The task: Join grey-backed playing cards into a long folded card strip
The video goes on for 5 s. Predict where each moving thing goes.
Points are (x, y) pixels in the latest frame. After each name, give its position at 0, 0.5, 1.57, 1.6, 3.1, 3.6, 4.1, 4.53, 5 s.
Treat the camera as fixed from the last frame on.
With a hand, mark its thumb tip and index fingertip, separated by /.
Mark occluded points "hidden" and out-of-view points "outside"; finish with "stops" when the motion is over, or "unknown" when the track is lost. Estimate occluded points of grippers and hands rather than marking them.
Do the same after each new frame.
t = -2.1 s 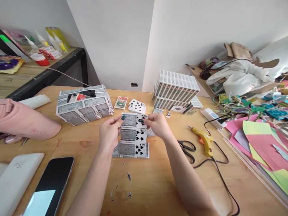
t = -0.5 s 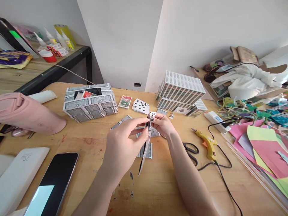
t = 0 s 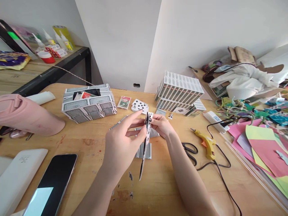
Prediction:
grey-backed card panel with spade faces: (145, 144) (140, 137) (137, 138) (137, 139) (135, 141) (135, 141) (135, 141) (136, 131) (127, 130)
left hand: (145, 128)/(144, 112) (129, 119)/(129, 111) (138, 120)/(130, 107) (137, 120)/(129, 106) (136, 121)/(137, 115) (137, 121)/(137, 115) (136, 121)/(136, 114) (135, 118)/(133, 116) (124, 117)/(121, 119)
right hand: (149, 120)/(147, 120) (151, 118)/(152, 123) (142, 123)/(146, 127) (142, 124)/(145, 127) (144, 122)/(149, 124) (144, 122)/(149, 123) (144, 122)/(150, 123) (148, 111)/(147, 117) (149, 112)/(148, 119)

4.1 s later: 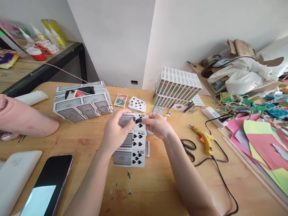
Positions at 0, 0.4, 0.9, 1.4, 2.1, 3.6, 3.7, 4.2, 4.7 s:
grey-backed card panel with spade faces: (131, 140) (133, 130) (124, 129) (118, 130) (118, 130) (125, 135) (125, 135) (125, 134) (125, 131)
folded grey-backed three-card strip: (134, 149) (134, 149) (134, 149) (134, 149) (144, 130) (151, 134) (151, 134) (149, 134) (147, 128)
left hand: (132, 120)/(131, 113) (131, 117)/(129, 114) (120, 115)/(117, 117) (114, 117)/(113, 118) (110, 112)/(110, 106) (119, 115)/(119, 116) (119, 114)/(119, 116) (120, 114)/(119, 118) (117, 111)/(117, 119)
right hand: (140, 121)/(146, 121) (144, 109)/(144, 115) (146, 110)/(145, 116) (144, 135)/(140, 124) (142, 123)/(144, 120) (148, 116)/(145, 114) stops

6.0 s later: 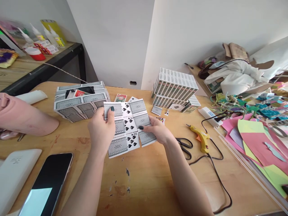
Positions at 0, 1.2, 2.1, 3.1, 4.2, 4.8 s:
grey-backed card panel with spade faces: (122, 127) (124, 123) (128, 125) stops
folded grey-backed three-card strip: (143, 122) (146, 119) (150, 124) (148, 124) (146, 127) (145, 126)
left hand: (112, 111)/(112, 115) (122, 112)/(119, 104) (120, 110)/(122, 115) (118, 112)/(120, 118) (119, 113)/(121, 119) (120, 115)/(121, 121)
right hand: (140, 129)/(139, 120) (142, 124)/(142, 113) (153, 111)/(149, 113) (150, 113)/(150, 118) (148, 114)/(145, 116) (147, 114)/(143, 113)

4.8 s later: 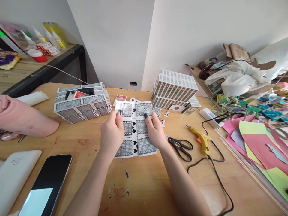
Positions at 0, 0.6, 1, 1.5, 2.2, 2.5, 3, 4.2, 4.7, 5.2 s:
grey-backed card panel with spade faces: (128, 128) (131, 129) (131, 130) (125, 121) (129, 117) (129, 116) (132, 119) (135, 117) (137, 112) (135, 128)
folded grey-backed three-card strip: (144, 128) (141, 129) (141, 130) (134, 119) (140, 115) (140, 115) (136, 128) (136, 125) (141, 120) (144, 129)
left hand: (119, 116)/(120, 122) (121, 116)/(122, 122) (121, 116)/(123, 122) (109, 108)/(113, 116) (122, 115)/(121, 116) (123, 114)/(123, 114) (122, 115)/(119, 110) (124, 116)/(126, 108) (131, 117)/(126, 105) (131, 117)/(131, 111)
right hand: (147, 115)/(142, 115) (144, 117)/(142, 120) (144, 117)/(141, 117) (135, 126)/(134, 119) (139, 124)/(141, 118) (140, 122)/(140, 116) (146, 125)/(145, 123) (152, 117)/(151, 115) (153, 114)/(152, 113) (148, 114)/(148, 106)

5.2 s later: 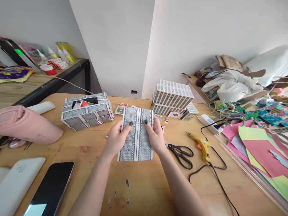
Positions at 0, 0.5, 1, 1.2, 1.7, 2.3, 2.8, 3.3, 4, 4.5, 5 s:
grey-backed card panel with spade faces: (136, 134) (137, 136) (138, 135) (137, 133) (133, 137) (136, 138) (137, 141) (139, 141) (137, 130) (138, 131) (137, 132)
folded grey-backed three-card strip: (144, 135) (145, 136) (145, 136) (145, 133) (140, 137) (142, 138) (143, 140) (146, 141) (143, 129) (144, 132) (144, 133)
left hand: (132, 124)/(132, 119) (134, 124)/(133, 124) (135, 125)/(132, 128) (132, 122)/(131, 120) (131, 133)/(130, 129) (135, 134)/(134, 131) (136, 141)/(134, 141) (139, 142)/(133, 144) (133, 141)/(133, 137) (137, 140)/(134, 138) (135, 141)/(135, 135)
right hand: (147, 121)/(148, 114) (144, 124)/(149, 112) (144, 124)/(148, 115) (145, 122)/(146, 118) (139, 134)/(140, 131) (142, 136)/(141, 131) (143, 142)/(141, 139) (141, 141)/(140, 139) (142, 140)/(140, 137) (138, 143)/(138, 139) (145, 135)/(142, 134)

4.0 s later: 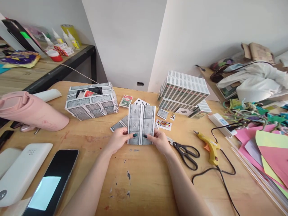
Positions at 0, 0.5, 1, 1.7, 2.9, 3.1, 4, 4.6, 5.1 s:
grey-backed card panel with spade faces: (141, 125) (142, 126) (141, 127) (141, 134) (140, 130) (140, 130) (139, 131) (136, 152) (136, 154)
folded grey-backed three-card strip: (148, 125) (149, 127) (149, 129) (148, 135) (147, 129) (147, 129) (146, 132) (144, 153) (144, 155)
left hand: (137, 136)/(137, 132) (140, 135)/(138, 132) (139, 136)/(139, 130) (139, 133)/(138, 130) (139, 134)/(138, 129) (140, 134)/(138, 129) (134, 127)/(136, 126) (136, 129)/(136, 129) (138, 130)/(136, 134)
right hand: (146, 136)/(144, 132) (142, 138)/(142, 134) (149, 131)/(146, 129) (143, 136)/(143, 133) (144, 135)/(145, 133) (144, 135)/(144, 132) (149, 131)/(147, 127) (147, 130)/(147, 129) (146, 132)/(145, 131)

